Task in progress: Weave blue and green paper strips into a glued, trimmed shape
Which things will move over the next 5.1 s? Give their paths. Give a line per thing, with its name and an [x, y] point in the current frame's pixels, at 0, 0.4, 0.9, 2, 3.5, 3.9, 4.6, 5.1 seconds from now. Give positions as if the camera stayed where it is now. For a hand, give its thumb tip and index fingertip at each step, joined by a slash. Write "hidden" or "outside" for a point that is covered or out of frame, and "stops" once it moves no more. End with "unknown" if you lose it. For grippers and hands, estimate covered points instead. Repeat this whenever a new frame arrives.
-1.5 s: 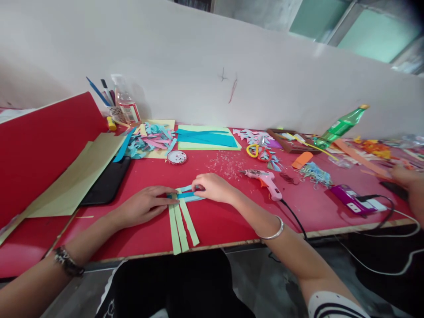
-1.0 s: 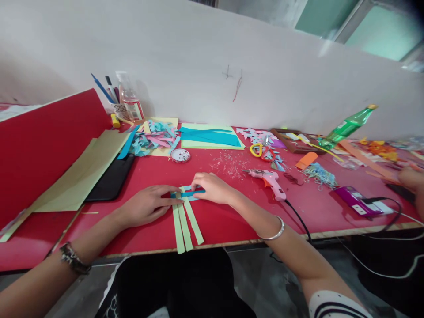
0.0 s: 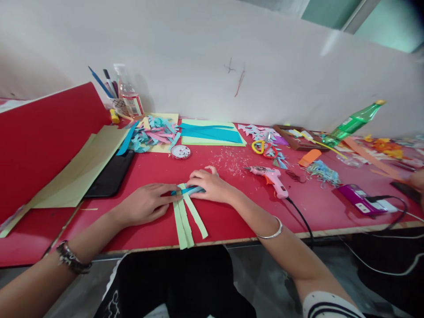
woven blue and green paper strips: [186, 203] [186, 203] [186, 203] [186, 201] [187, 201] [186, 201] [189, 199] [191, 190]
left hand: [167, 203]/[183, 199] [167, 203]/[182, 197] [168, 202]/[179, 195] [167, 202]/[178, 198] [188, 187]/[194, 187] [187, 191]/[189, 182] [191, 183]/[188, 190] [187, 175]/[182, 186]
right hand: [191, 195]/[188, 189] [192, 194]/[194, 189] [189, 194]/[188, 190] [198, 187]/[202, 189] [198, 197]/[196, 185] [194, 189]/[196, 192] [192, 180]/[192, 185] [211, 177]/[211, 181]

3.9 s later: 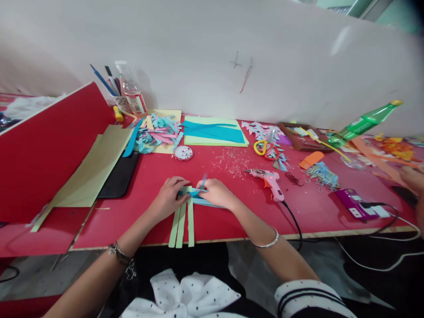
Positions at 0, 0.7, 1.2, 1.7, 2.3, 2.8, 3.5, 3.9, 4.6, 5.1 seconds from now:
woven blue and green paper strips: [188, 202] [191, 201] [192, 193] [193, 189] [194, 185] [194, 183] [192, 181] [194, 185] stops
left hand: [189, 193]/[191, 184] [192, 187]/[190, 192] [189, 180]/[185, 189] [188, 180]/[186, 188] [191, 187]/[184, 193] [190, 185]/[183, 190] [189, 183]/[181, 189] [192, 188]/[186, 192] stops
right hand: [195, 192]/[197, 194] [194, 184]/[194, 188] [211, 182]/[211, 185] [198, 192]/[197, 198] [199, 189]/[200, 195] [205, 188]/[205, 175] [205, 186]/[208, 167] [199, 185]/[204, 166] [196, 183]/[198, 166] [195, 185]/[199, 164]

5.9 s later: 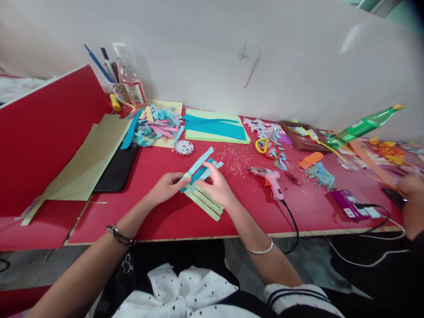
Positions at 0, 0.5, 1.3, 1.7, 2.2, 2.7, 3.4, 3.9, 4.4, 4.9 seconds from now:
woven blue and green paper strips: [197, 185] [198, 193] stops
left hand: [192, 180]/[190, 186] [186, 188]/[180, 195] [191, 197]/[194, 187] [191, 197]/[195, 190] [191, 199]/[196, 197] [191, 198]/[197, 197] [190, 197]/[195, 194] [190, 200]/[197, 195] [191, 204]/[196, 200] [193, 201]/[198, 195]
right hand: [197, 181]/[200, 163] [208, 175]/[208, 164] [205, 186]/[199, 182] [200, 178]/[199, 180] [199, 182]/[193, 182] [199, 181]/[203, 183] [198, 179]/[201, 178] [199, 178]/[202, 177] [199, 176]/[201, 176] [200, 174]/[202, 174]

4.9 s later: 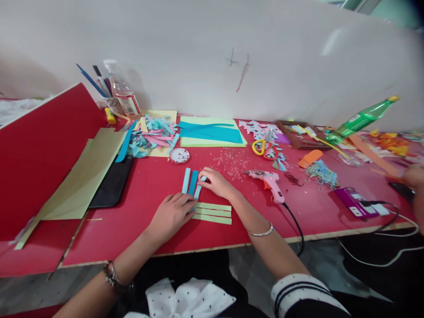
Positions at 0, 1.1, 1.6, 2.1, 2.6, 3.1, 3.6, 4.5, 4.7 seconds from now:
pink hot glue gun: [270, 179] [270, 179] [270, 179] [270, 179] [270, 179] [270, 179] [270, 179] [262, 171] [238, 171]
left hand: [192, 211]/[196, 204] [192, 210]/[195, 205] [189, 209]/[191, 196] [190, 209]/[192, 190] [190, 209]/[192, 189] [191, 209]/[191, 186] [191, 210]/[191, 211] [191, 211]/[187, 214] [190, 214]/[188, 215]
right hand: [198, 182]/[199, 182] [194, 177]/[190, 167] [197, 173]/[191, 165] [195, 176]/[189, 165] [194, 175]/[188, 166] [195, 175]/[193, 175] [192, 221]/[187, 223] [265, 185]/[267, 179] [237, 187]/[240, 178]

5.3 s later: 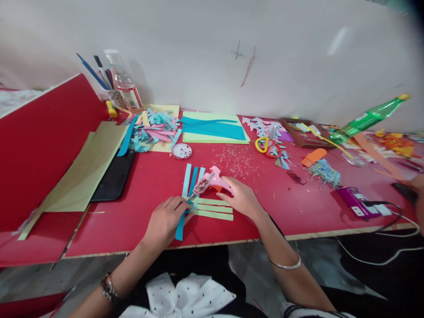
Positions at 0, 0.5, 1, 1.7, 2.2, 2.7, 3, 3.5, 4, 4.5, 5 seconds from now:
pink hot glue gun: [214, 179] [214, 178] [216, 174] [218, 166] [220, 159] [222, 152] [245, 155] stops
left hand: [192, 212]/[188, 211] [191, 212]/[189, 211] [191, 212]/[189, 212] [192, 212]/[189, 211] [191, 212]/[188, 211] [191, 212]/[188, 211] [190, 212]/[188, 197] [190, 211]/[184, 209] [189, 211]/[190, 207] stops
right hand: [219, 193]/[220, 177] [221, 189]/[220, 175] [223, 185]/[221, 172] [226, 176]/[224, 165] [227, 169]/[226, 158] [228, 162]/[231, 152] [245, 162]/[252, 158] [246, 165]/[253, 161] [214, 190]/[205, 189] [200, 199]/[192, 197] [197, 172]/[201, 168]

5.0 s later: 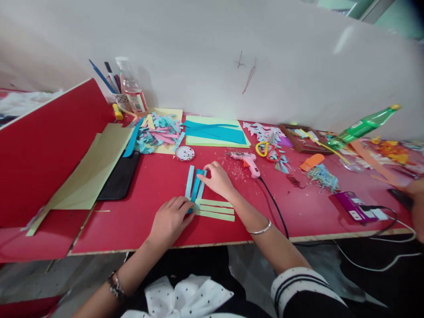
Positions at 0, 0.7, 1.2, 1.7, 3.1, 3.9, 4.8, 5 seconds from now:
left hand: [192, 211]/[192, 207] [191, 211]/[192, 207] [191, 211]/[192, 207] [191, 211]/[192, 206] [192, 176]/[197, 173] [193, 176]/[198, 175] [195, 188]/[196, 175] [195, 183]/[197, 176]

